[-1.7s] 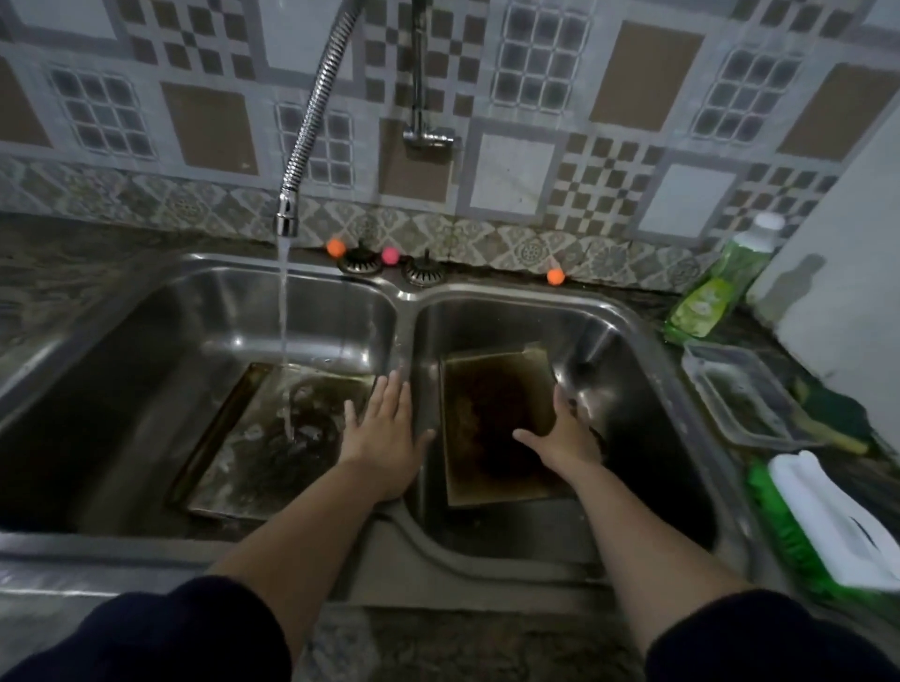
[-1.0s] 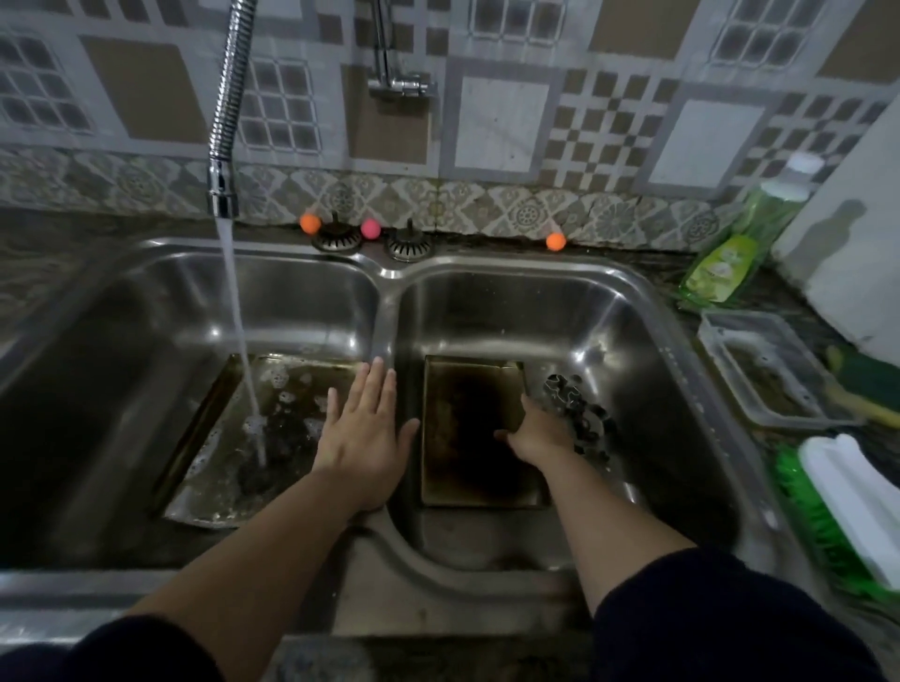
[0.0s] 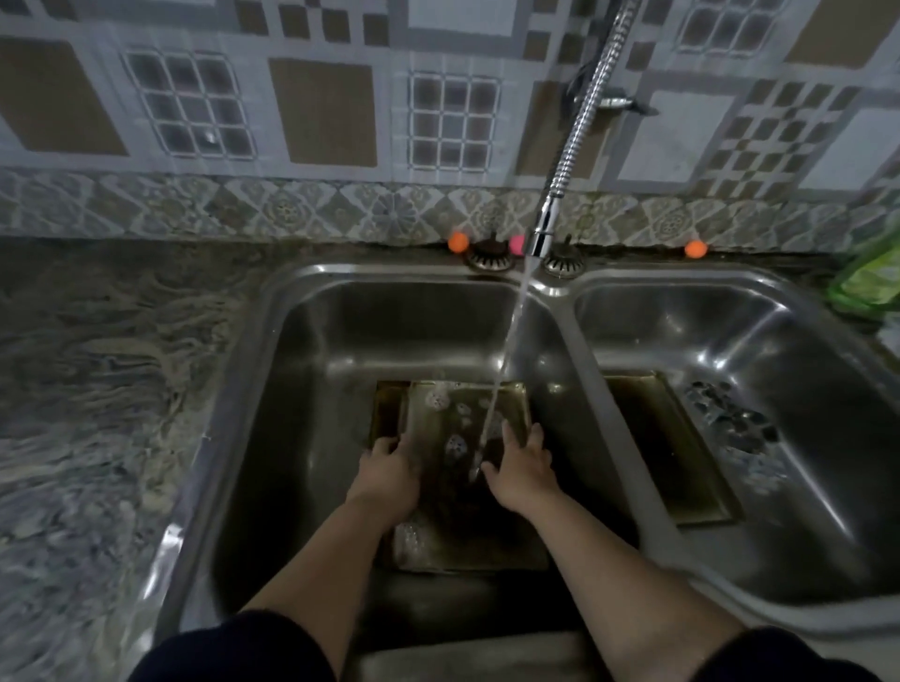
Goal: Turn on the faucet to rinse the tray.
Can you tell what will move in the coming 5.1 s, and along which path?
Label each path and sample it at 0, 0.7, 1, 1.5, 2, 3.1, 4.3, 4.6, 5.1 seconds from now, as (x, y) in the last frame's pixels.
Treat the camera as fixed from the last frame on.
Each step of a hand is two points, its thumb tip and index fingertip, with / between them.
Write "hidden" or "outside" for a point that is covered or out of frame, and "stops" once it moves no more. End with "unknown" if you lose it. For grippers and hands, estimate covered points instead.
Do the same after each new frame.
stained metal baking tray: (461, 475) (473, 459) (515, 448) (471, 372) (539, 421) (848, 260) (667, 458) (680, 459) (680, 459)
left hand: (414, 463)/(408, 432) (463, 439)/(441, 406) (454, 397)/(406, 342) (450, 380)/(430, 317) (547, 322)/(533, 283) (701, 299)/(752, 200) (639, 445)/(606, 392) (652, 442)/(611, 396) (435, 490)/(421, 447)
right hand: (485, 461)/(506, 417) (489, 406)/(511, 360) (538, 391)/(569, 339) (434, 309)/(496, 277) (553, 300)/(588, 251) (806, 255)/(858, 200) (681, 443)/(699, 413) (648, 400)/(648, 371) (488, 474)/(494, 433)

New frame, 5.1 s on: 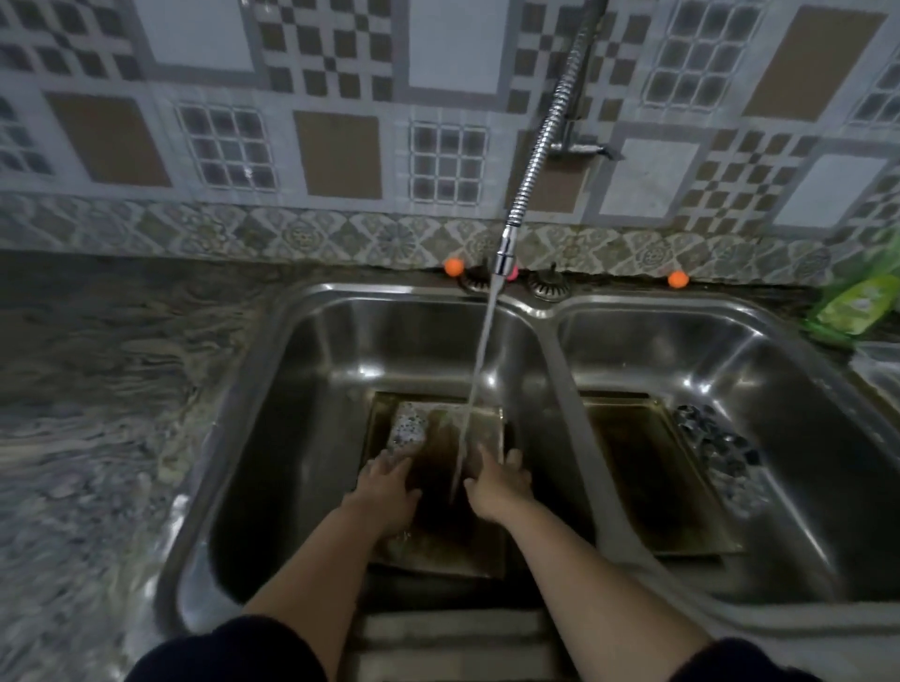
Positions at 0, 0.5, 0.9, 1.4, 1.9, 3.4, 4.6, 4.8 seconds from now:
stained metal baking tray: (442, 485) (427, 471) (444, 451) (441, 415) (465, 388) (699, 215) (671, 481) (677, 484)
left hand: (417, 489)/(409, 450) (422, 482)/(410, 456) (453, 404)/(450, 368) (404, 366)/(389, 333) (503, 401)/(501, 350) (559, 329)/(610, 249) (598, 436)/(577, 388) (601, 438)/(578, 389)
right hand: (467, 477)/(477, 440) (457, 451)/(488, 415) (468, 417)/(499, 360) (460, 398)/(518, 341) (499, 309)/(539, 280) (716, 140)/(701, 159) (670, 460)/(687, 433) (668, 447)/(680, 428)

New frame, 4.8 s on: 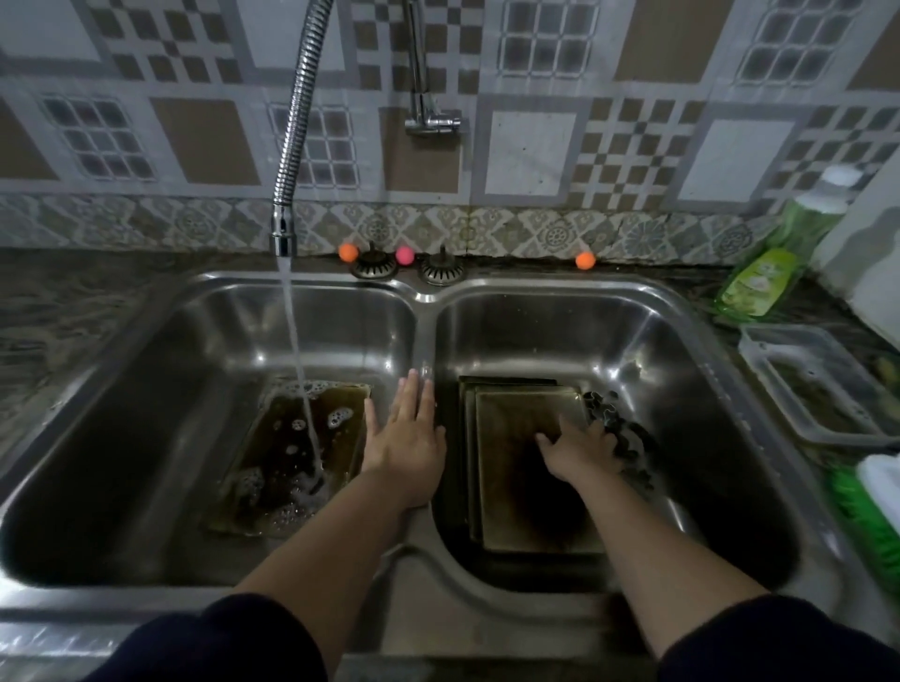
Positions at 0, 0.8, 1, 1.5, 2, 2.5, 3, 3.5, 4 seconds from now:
stained metal baking tray: (532, 471) (473, 456) stops
dark burnt metal baking tray: (292, 457) (308, 455) (314, 458) (309, 454) (303, 424) (297, 396) (245, 382) (250, 351) (283, 287)
left hand: (441, 422)/(427, 373) (250, 451)/(246, 422) (263, 458)/(254, 429) (273, 454)/(264, 430) (304, 409)/(302, 375) (283, 334)/(246, 279) (222, 336)/(209, 295) (301, 307)/(318, 273) (279, 366)/(294, 325)
right hand: (539, 433)/(564, 414) (302, 458)/(325, 431) (295, 463)/(331, 431) (313, 426)/(344, 401) (300, 390)/(329, 342) (302, 358)/(356, 305) (225, 320)/(322, 278) (298, 282)/(334, 255) (373, 220)/(412, 196)

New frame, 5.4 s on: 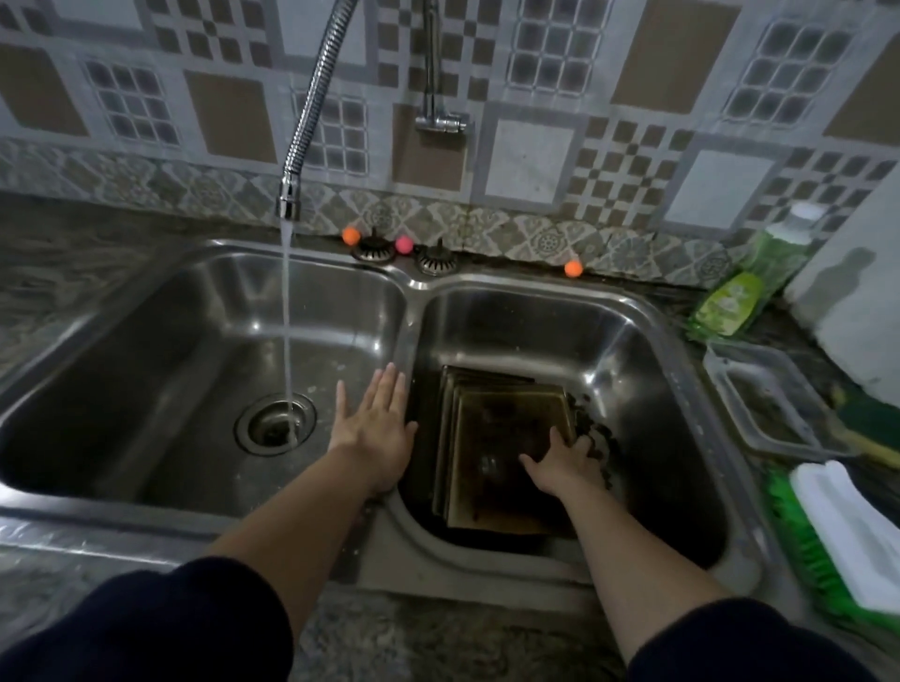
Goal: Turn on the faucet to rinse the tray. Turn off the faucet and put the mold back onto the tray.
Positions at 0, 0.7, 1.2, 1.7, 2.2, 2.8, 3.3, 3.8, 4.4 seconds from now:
dark burnt metal baking tray: (506, 458) (511, 492) stops
flexible chrome faucet spout: (309, 110) (309, 110) outside (362, 13) (355, 18) (312, 142) stops
left hand: (412, 413)/(401, 366) (356, 225)/(360, 160) (345, 119)/(320, 27) (368, 145)/(339, 65) (358, 172)/(325, 63) (518, 396)/(526, 361) (588, 448)/(592, 395) (561, 436)/(581, 411) (598, 418)/(613, 408)
right hand: (522, 453)/(558, 423) (474, 293)/(479, 266) (462, 143)/(463, 118) (475, 88)/(472, 88) (457, 180)/(462, 163) (569, 392)/(572, 376) (583, 477)/(600, 429) (582, 475)/(600, 420) (588, 440)/(605, 423)

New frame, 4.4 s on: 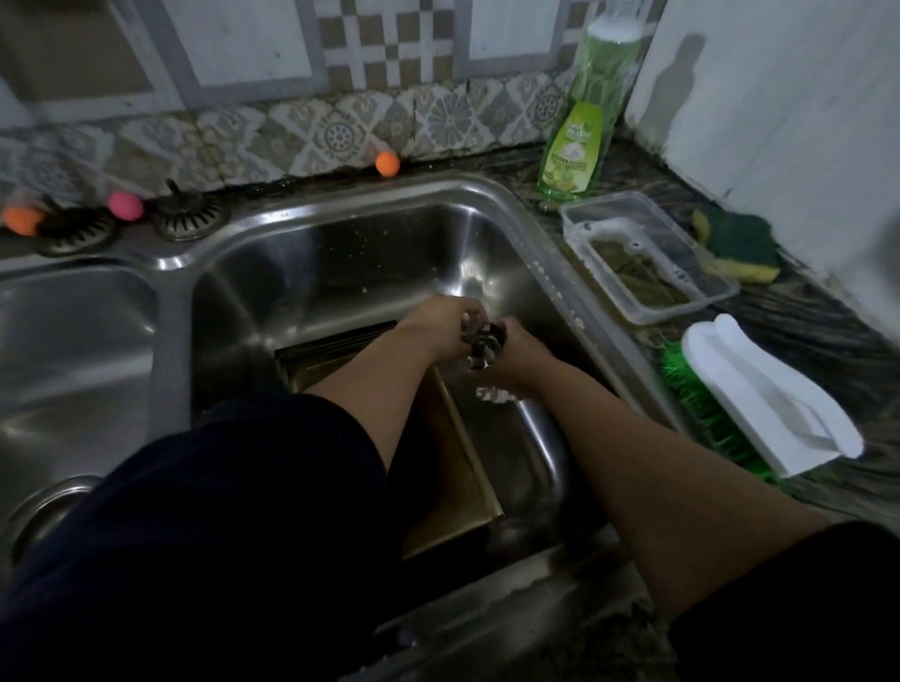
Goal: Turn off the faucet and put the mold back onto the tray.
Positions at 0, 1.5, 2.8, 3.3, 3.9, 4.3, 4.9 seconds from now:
dark burnt metal baking tray: (422, 457) (422, 457) (422, 457) (402, 443) (385, 426) (389, 403) (364, 323)
metal cookie cutter molds: (485, 352) (390, 398) (374, 416) (377, 411) (365, 388) (366, 364) (327, 288)
left hand: (474, 344)/(487, 326) (383, 455)/(333, 345) (328, 442)/(328, 376) (374, 441)/(278, 413) (368, 402)/(255, 391) (383, 395)/(287, 330) (372, 377)/(226, 236)
right hand: (469, 377)/(484, 345) (445, 336)/(427, 315) (364, 414)/(373, 423) (382, 406)/(439, 364) (377, 360)/(419, 342) (371, 366)/(413, 311) (345, 312)/(377, 201)

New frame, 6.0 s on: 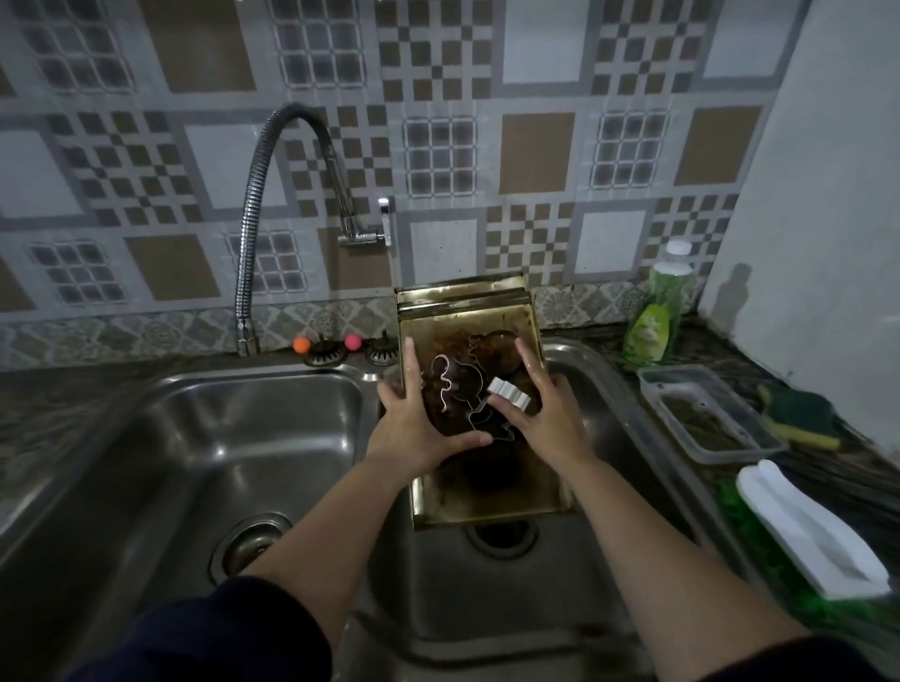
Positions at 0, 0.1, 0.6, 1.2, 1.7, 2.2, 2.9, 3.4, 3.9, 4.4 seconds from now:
dark burnt metal baking tray: (481, 411) (480, 425) (483, 413) (454, 290) (275, 201) outside outside outside outside outside
metal cookie cutter molds: (475, 389) (477, 405) (482, 397) (464, 293) (341, 228) (104, 301) outside outside outside outside
left hand: (494, 439)/(407, 333) (495, 450)/(426, 349) (491, 431)/(436, 363) (481, 336)/(407, 273) (363, 280)/(270, 189) (131, 368)/(24, 250) outside outside outside outside
right hand: (488, 395)/(521, 334) (492, 408)/(524, 352) (487, 391)/(505, 333) (471, 298)/(473, 209) (344, 233)/(350, 103) (111, 313)/(106, 179) outside/(43, 465) outside outside outside/(52, 397)

